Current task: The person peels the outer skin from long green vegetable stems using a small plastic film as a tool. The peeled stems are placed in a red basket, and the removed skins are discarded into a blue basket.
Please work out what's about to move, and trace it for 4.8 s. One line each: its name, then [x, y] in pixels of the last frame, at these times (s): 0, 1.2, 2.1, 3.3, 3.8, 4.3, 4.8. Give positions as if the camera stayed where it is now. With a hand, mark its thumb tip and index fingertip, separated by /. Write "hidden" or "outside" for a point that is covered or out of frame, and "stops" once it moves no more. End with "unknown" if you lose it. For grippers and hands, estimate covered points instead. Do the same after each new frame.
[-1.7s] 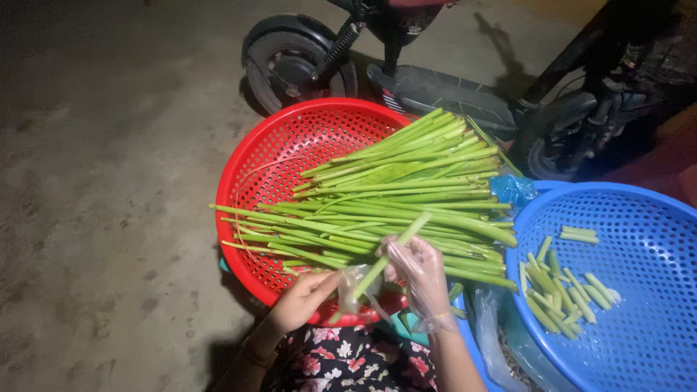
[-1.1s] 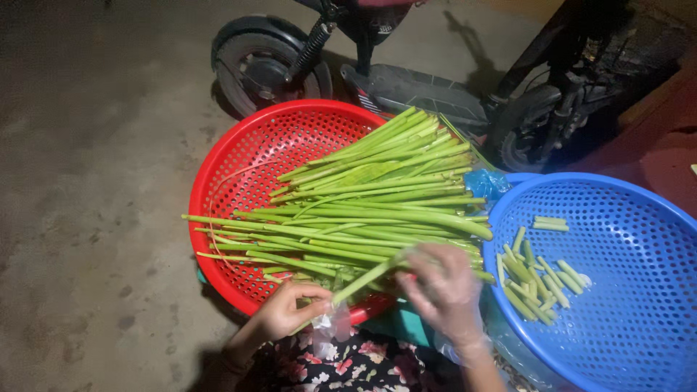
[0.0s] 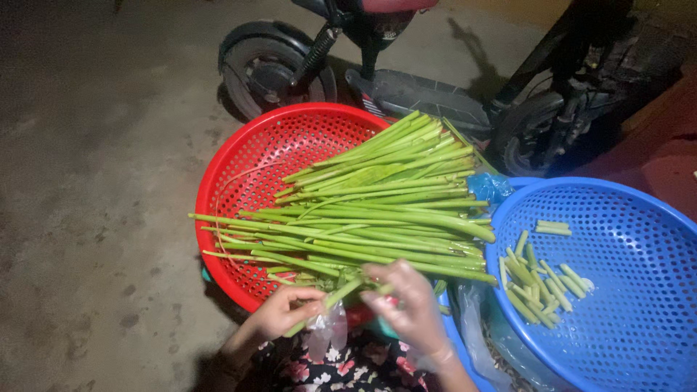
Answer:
clear plastic film: [326, 329] [329, 317] [328, 301] [306, 255] [307, 259] [292, 256] [282, 266]
pale green peeled stem: [325, 305] [329, 301] [329, 288] [312, 275] [296, 277] [307, 274] [365, 272]
left hand: [321, 308]/[331, 304] [318, 304]/[327, 300] [321, 289]/[329, 285] [292, 268]/[296, 262] [282, 268]/[293, 265] [288, 273]/[292, 268] [269, 279]/[270, 270]
right hand: [367, 299]/[368, 273] [348, 301]/[343, 295] [342, 296]/[337, 279] [322, 285]/[323, 290] [344, 276]/[341, 276] [310, 295]/[317, 273] [367, 282]/[354, 288]

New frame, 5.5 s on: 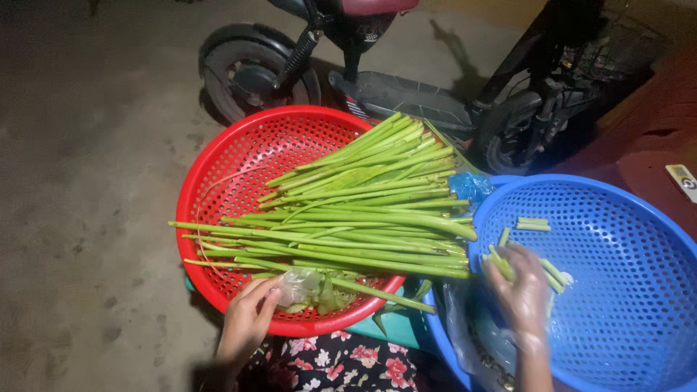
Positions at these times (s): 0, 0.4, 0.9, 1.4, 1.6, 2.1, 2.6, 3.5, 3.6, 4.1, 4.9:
clear plastic film: [297, 286] [274, 290] [283, 282] [340, 262] [342, 266] [283, 241] [309, 268] [328, 265] [329, 266] [313, 264] [256, 278]
long thick green stem: [397, 219] [397, 219] [375, 213] [316, 226] [319, 232] [308, 242] [297, 250] [305, 241] [306, 239] [300, 241] [244, 256]
left hand: [276, 293]/[278, 278] [257, 301]/[257, 285] [267, 295]/[268, 279] [332, 270]/[335, 247] [339, 269]/[345, 245] [260, 245]/[250, 245] [310, 274]/[304, 262] [324, 289]/[331, 269] [326, 282]/[332, 264] [321, 280]/[331, 263] [236, 291]/[240, 278]
right hand: [488, 264]/[500, 251] [460, 244]/[466, 229] [474, 265]/[485, 253] [363, 275]/[374, 255] [378, 284]/[379, 262] [376, 298]/[375, 277] [362, 314]/[361, 294] [378, 301]/[376, 284] [375, 301]/[373, 284] [367, 296]/[363, 289] [299, 261]/[298, 260]

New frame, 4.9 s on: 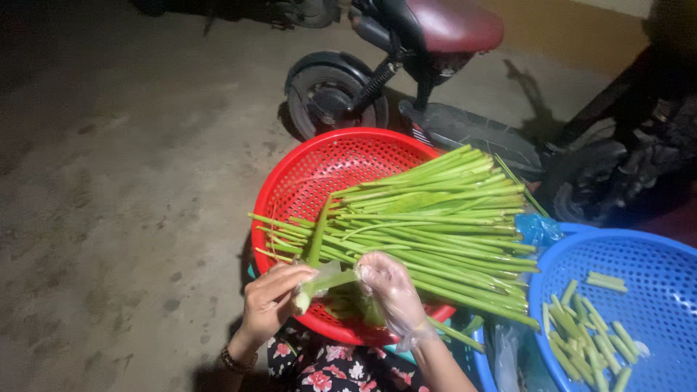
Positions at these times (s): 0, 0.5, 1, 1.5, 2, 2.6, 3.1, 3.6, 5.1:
clear plastic film: [321, 278] [143, 259] outside outside [271, 324] [270, 331] [260, 292] [227, 244] [217, 286]
long thick green stem: [314, 256] [194, 258] [54, 290] outside [271, 310] [267, 314] [258, 277] [234, 238] [193, 314]
strip of green stem skin: [343, 278] [352, 242] [375, 236] [436, 219] [343, 283] hidden hidden hidden hidden
left hand: [303, 286]/[309, 275] [105, 264]/[109, 251] outside outside [262, 317]/[275, 314] [262, 317]/[276, 314] [254, 289]/[264, 268] [225, 246]/[223, 227] [209, 281]/[222, 271]
right hand: [361, 270]/[359, 269] [414, 232]/[413, 233] [473, 213]/[474, 215] [449, 220]/[447, 217] [359, 284]/[352, 281] [314, 288]/[309, 281] [310, 265]/[306, 263] [294, 264]/[291, 262] [380, 267]/[378, 263]

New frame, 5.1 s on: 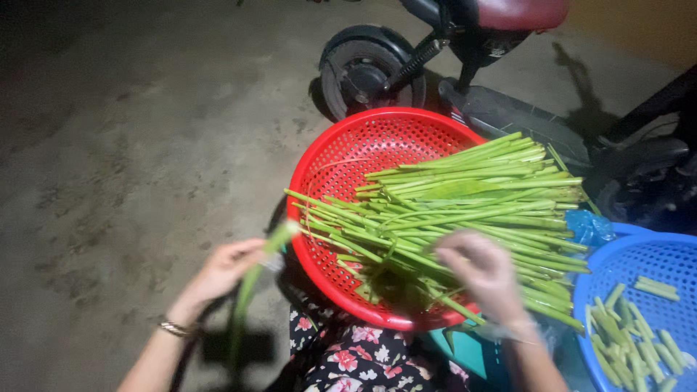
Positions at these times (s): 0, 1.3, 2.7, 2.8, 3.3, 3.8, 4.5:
clear plastic film: [272, 259] [334, 299] [313, 248] [313, 246] [317, 250] [332, 245] [347, 266]
long thick green stem: [249, 283] [321, 291] [334, 283] [333, 284] [335, 288] [336, 273] [334, 278]
left hand: [265, 253]/[276, 245] [328, 284]/[340, 280] [309, 217]/[294, 225] [311, 216]/[299, 222] [330, 217]/[308, 220] [334, 233]/[327, 240] [349, 256]/[348, 235]
right hand: [443, 253]/[441, 249] [359, 270]/[352, 264] [380, 254]/[372, 244] [379, 254]/[370, 244] [383, 268]/[372, 262] [389, 235]/[382, 230] [386, 241]/[379, 229]

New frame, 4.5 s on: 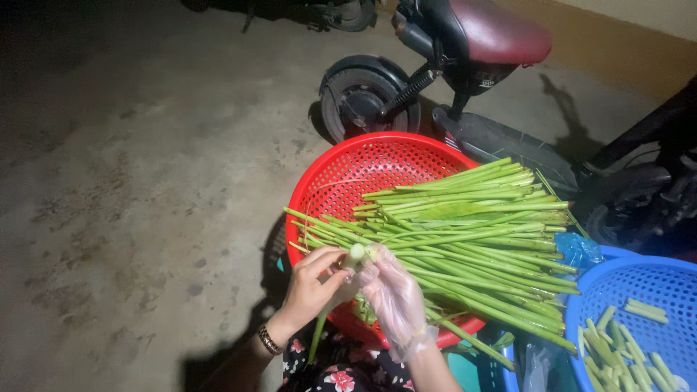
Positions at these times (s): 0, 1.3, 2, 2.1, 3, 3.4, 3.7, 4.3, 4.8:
clear plastic film: [344, 283] hidden [318, 268] [345, 287] [386, 316] [412, 304] [416, 308] [418, 313] [429, 321]
long thick green stem: [331, 294] hidden [290, 295] [331, 293] [390, 314] [365, 313] [361, 315] [378, 322] [398, 326]
short green stem piece: hidden hidden hidden hidden hidden hidden hidden [454, 314] [582, 366]
right hand: [381, 259]/[375, 248] [536, 279]/[541, 272] [433, 282]/[430, 273] [423, 286]/[425, 263] [483, 303]/[480, 290] [488, 323]/[490, 308] [472, 331]/[474, 304] [492, 313]/[481, 303] [652, 378]/[636, 357]

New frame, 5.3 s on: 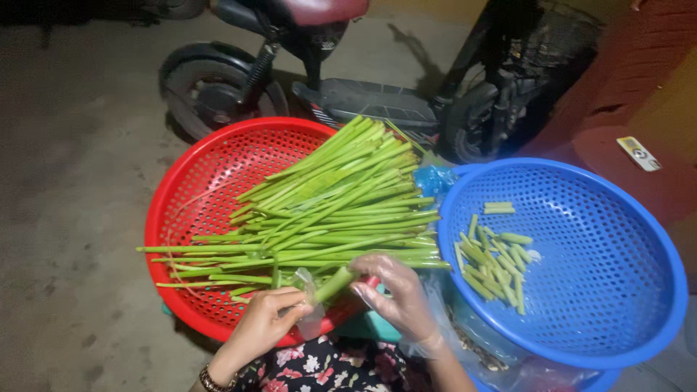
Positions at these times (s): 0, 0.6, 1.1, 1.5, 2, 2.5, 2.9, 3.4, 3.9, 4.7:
clear plastic film: [307, 305] [244, 272] [122, 272] [226, 292] [263, 298] [255, 279] [259, 277] [285, 281] [244, 267] [269, 290]
long thick green stem: [283, 321] [218, 304] [105, 308] [160, 332] [182, 333] [242, 297] [260, 289] [273, 279] [261, 316] [261, 306]
short green stem piece: hidden hidden hidden hidden hidden [268, 279] [413, 256] [454, 250] [497, 244] [497, 244]
left hand: [306, 310]/[305, 303] [240, 269]/[247, 265] [125, 280]/[129, 273] [213, 306]/[217, 292] [244, 305]/[246, 286] [256, 287]/[252, 273] [265, 290]/[263, 280] [277, 286]/[279, 278] [234, 269]/[245, 261] [263, 288]/[271, 281]
right hand: [360, 287]/[360, 269] [296, 271]/[297, 270] [292, 278]/[297, 277] [292, 279]/[294, 275] [276, 306]/[266, 282] [288, 268]/[278, 262] [435, 246]/[429, 238] [313, 286]/[310, 272] [296, 267]/[294, 270] [304, 241]/[301, 245]

